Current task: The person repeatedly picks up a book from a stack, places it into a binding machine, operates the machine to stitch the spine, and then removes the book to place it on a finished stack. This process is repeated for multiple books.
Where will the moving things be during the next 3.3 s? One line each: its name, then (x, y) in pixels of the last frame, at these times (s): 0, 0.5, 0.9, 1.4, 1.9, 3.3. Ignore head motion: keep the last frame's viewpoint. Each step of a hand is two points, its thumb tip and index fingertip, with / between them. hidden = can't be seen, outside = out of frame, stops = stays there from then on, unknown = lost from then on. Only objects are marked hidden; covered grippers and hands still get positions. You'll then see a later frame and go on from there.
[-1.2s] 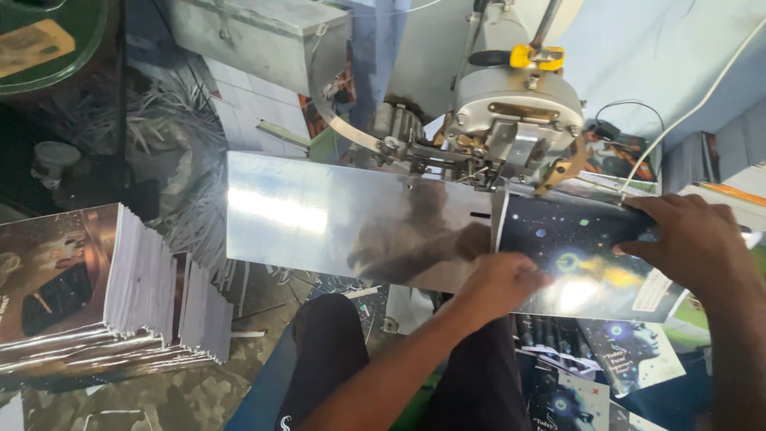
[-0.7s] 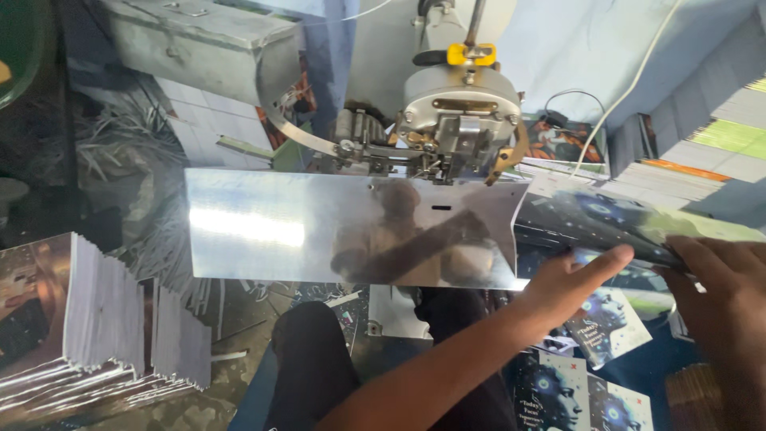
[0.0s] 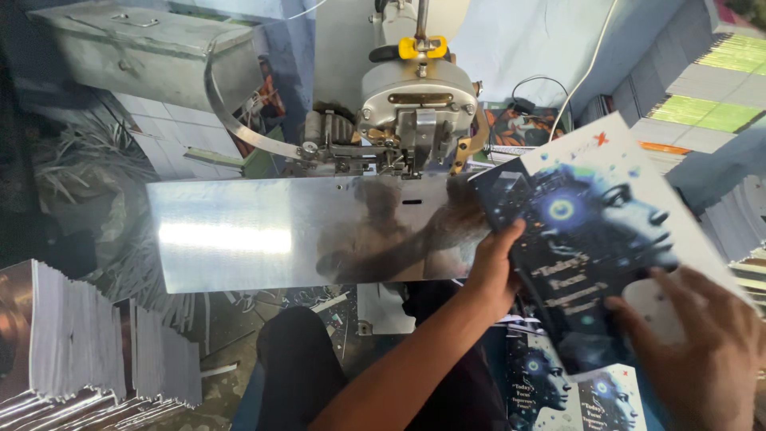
book with blue AI face cover: (598, 239) (591, 274) (614, 287) (683, 372) (656, 376) (588, 380)
left hand: (520, 224)/(530, 222) (527, 233)/(534, 231) (552, 252)/(561, 252) (515, 230)/(516, 232) (503, 222)/(509, 222) (441, 230)/(440, 219)
right hand: (613, 307)/(662, 276) (662, 349)/(639, 336) (628, 363)/(650, 337) (705, 430)/(732, 408) (673, 428)/(692, 408) (623, 263)/(636, 251)

